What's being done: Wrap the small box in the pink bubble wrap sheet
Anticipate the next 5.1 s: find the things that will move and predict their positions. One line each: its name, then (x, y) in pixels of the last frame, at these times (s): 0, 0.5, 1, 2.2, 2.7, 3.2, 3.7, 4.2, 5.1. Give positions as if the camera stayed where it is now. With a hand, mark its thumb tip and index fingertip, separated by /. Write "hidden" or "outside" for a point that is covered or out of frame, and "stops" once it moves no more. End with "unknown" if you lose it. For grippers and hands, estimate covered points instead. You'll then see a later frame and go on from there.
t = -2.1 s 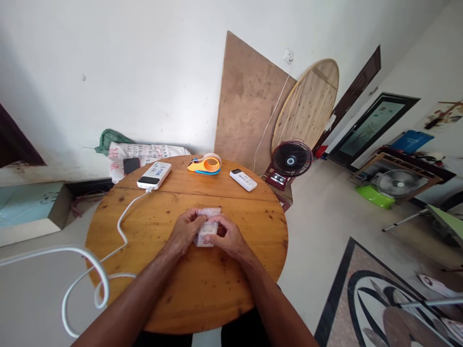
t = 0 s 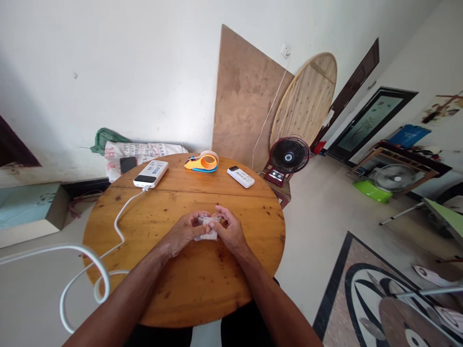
right hand: (212, 223)/(216, 208) (215, 220)/(216, 209) (221, 216)/(217, 212) (216, 222)/(209, 222) (211, 228)/(207, 223) (208, 229)/(205, 226) (209, 232)/(205, 230) (213, 231)/(208, 222) (213, 229)/(209, 227)

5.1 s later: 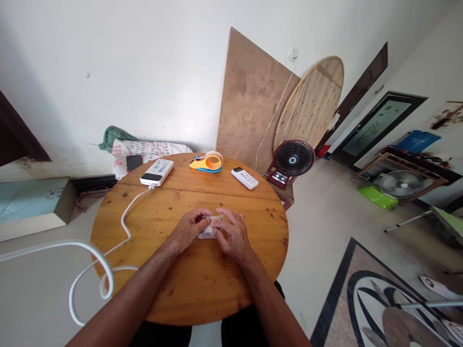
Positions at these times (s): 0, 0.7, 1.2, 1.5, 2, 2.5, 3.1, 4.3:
right hand: (217, 229)/(213, 227) (221, 222)/(222, 210) (218, 220)/(213, 225) (217, 223)/(211, 223) (218, 233)/(211, 224) (220, 231)/(220, 209) (217, 231)/(213, 222) (216, 232)/(216, 219)

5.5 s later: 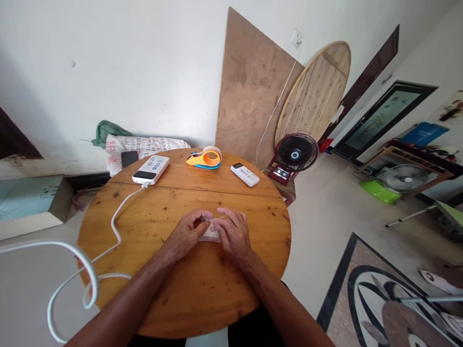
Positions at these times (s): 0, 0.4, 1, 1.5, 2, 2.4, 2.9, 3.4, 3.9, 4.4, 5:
left hand: (212, 223)/(213, 218) (211, 223)/(213, 218) (213, 220)/(210, 212) (211, 220)/(209, 209) (210, 221)/(209, 208) (208, 222)/(208, 208) (211, 220)/(208, 210) (213, 221)/(210, 211) (216, 223)/(214, 212) (211, 222)/(213, 216) (211, 221)/(213, 217)
right hand: (220, 226)/(215, 225) (215, 231)/(209, 229) (208, 235)/(208, 226) (211, 236)/(210, 223) (211, 237)/(211, 220) (212, 236)/(209, 224) (211, 235)/(209, 230) (213, 235)/(216, 215) (220, 223)/(215, 222) (210, 235)/(210, 225) (210, 235)/(211, 230)

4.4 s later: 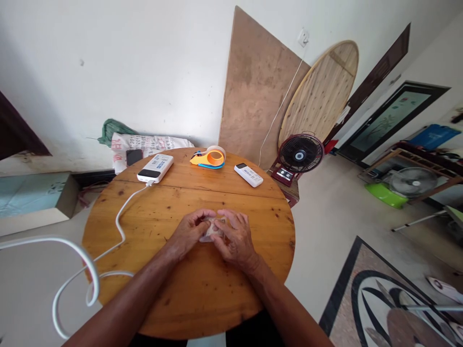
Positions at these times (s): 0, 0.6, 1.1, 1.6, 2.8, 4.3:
right hand: (214, 236)/(213, 226) (213, 235)/(214, 231) (217, 236)/(221, 224) (214, 236)/(214, 227) (223, 231)/(225, 214) (226, 225)/(223, 219)

